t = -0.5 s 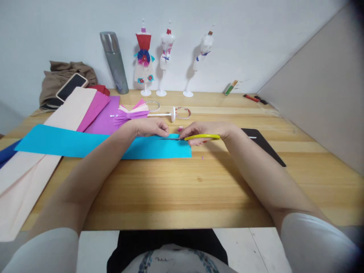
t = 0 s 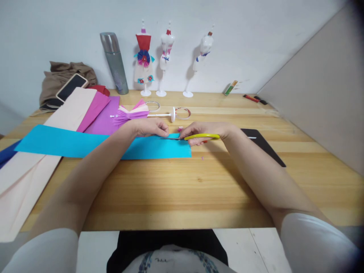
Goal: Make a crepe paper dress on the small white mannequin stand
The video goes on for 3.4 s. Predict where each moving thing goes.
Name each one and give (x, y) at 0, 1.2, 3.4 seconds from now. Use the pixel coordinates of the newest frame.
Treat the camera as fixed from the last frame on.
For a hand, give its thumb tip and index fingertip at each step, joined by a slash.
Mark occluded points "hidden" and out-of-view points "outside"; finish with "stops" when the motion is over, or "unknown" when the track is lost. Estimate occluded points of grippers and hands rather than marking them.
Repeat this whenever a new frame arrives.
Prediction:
left hand: (170, 140)/(165, 139) (171, 140)/(165, 139) (160, 140)/(155, 138)

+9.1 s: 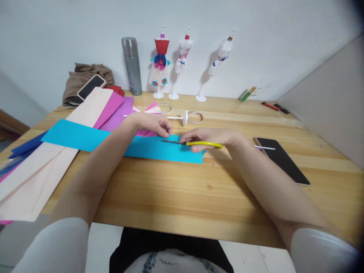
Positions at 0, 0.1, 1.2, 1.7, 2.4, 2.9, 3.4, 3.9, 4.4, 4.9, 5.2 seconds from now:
scissors with red and yellow handles: (193, 143) (192, 143) (185, 145) (185, 144) (185, 144) (182, 145) (175, 147) (175, 147) (177, 148) (177, 161) (176, 171)
narrow turquoise crepe paper strip: hidden hidden hidden hidden hidden (166, 133) (162, 132) (161, 130) (161, 122) (165, 113) (177, 117)
left hand: (167, 141)/(165, 138) (167, 141)/(166, 138) (168, 140)/(165, 138) (169, 140)/(165, 139) (169, 140)/(164, 137) (165, 137)/(163, 133) (165, 135)/(162, 132) (162, 132)/(160, 130) (166, 124)/(161, 121) (164, 116)/(164, 115) (165, 117)/(162, 119)
right hand: (187, 156)/(182, 149) (186, 156)/(182, 149) (178, 155)/(176, 151) (180, 154)/(177, 151) (178, 154)/(177, 150) (173, 155)/(172, 147) (166, 156)/(165, 144) (165, 155)/(164, 144) (182, 155)/(171, 146) unknown

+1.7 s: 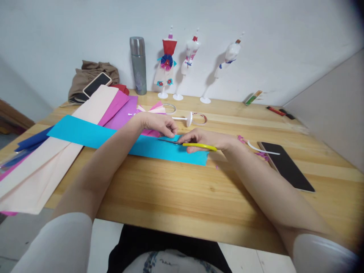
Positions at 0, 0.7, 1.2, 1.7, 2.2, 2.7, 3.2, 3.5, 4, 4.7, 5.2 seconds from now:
scissors with red and yellow handles: (189, 145) (189, 145) (185, 146) (178, 148) (179, 147) (181, 149) (180, 162) (180, 171) stops
narrow turquoise crepe paper strip: hidden hidden (170, 133) (167, 131) (166, 130) (166, 121) (172, 113) (182, 117) (186, 113) (201, 115) (198, 108)
left hand: (173, 140)/(169, 138) (173, 140)/(168, 137) (169, 137)/(168, 133) (170, 134)/(167, 131) (167, 132)/(165, 130) (171, 123)/(167, 121) (170, 116)/(171, 115) (171, 117)/(168, 118) (168, 122)/(173, 115) (204, 113)/(193, 108) (196, 110)/(193, 107)
right hand: (184, 154)/(180, 152) (182, 155)/(180, 150) (177, 155)/(176, 148) (170, 156)/(168, 143) (169, 155)/(168, 144) (185, 155)/(174, 146) unknown

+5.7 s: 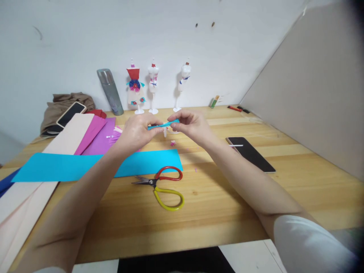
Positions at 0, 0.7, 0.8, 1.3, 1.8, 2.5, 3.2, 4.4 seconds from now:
narrow turquoise crepe paper strip: (164, 125) (167, 126) (167, 126) (166, 123) (165, 121) (166, 121) (169, 128) (169, 133)
left hand: (164, 127)/(164, 126) (164, 129)/(159, 136) (164, 129)/(158, 137) (164, 130)/(155, 134) (158, 127)/(150, 132) (153, 130)/(148, 129) (171, 130)/(172, 128) (169, 136)/(166, 140)
right hand: (169, 126)/(170, 122) (170, 124)/(173, 125) (169, 122)/(174, 124) (170, 118)/(178, 122) (172, 116)/(179, 120) (177, 114)/(184, 116) (164, 128)/(171, 132) (167, 131)/(171, 133)

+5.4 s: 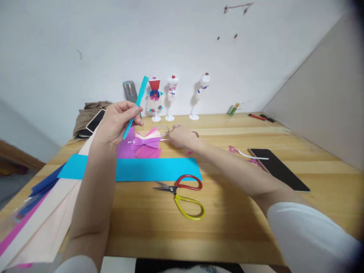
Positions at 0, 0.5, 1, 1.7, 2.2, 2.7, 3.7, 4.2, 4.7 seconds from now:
narrow turquoise crepe paper strip: (136, 106) (135, 102) (150, 136) (164, 129) (172, 127) (172, 129) (180, 138) (179, 126) (173, 121)
small white mannequin with purple and pink paper dress: (146, 140) (147, 125) (157, 107) (170, 118) stops
left hand: (143, 108)/(140, 112) (140, 105)/(137, 112) (145, 137)/(143, 140) (157, 131)/(152, 136) (164, 129)/(158, 135) (164, 132)/(157, 139) (174, 139)/(166, 147) (171, 126)/(168, 135) (165, 120)/(164, 125)
right hand: (174, 139)/(173, 141) (173, 134)/(173, 138) (171, 135)/(175, 138) (164, 146)/(172, 149) (166, 146)/(173, 150) unknown

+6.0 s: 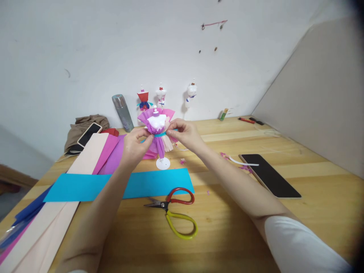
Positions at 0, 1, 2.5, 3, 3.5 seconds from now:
right hand: (166, 132)/(168, 133) (162, 131)/(168, 131) (162, 139)/(162, 132) (165, 133)/(171, 133) (167, 139)/(164, 140)

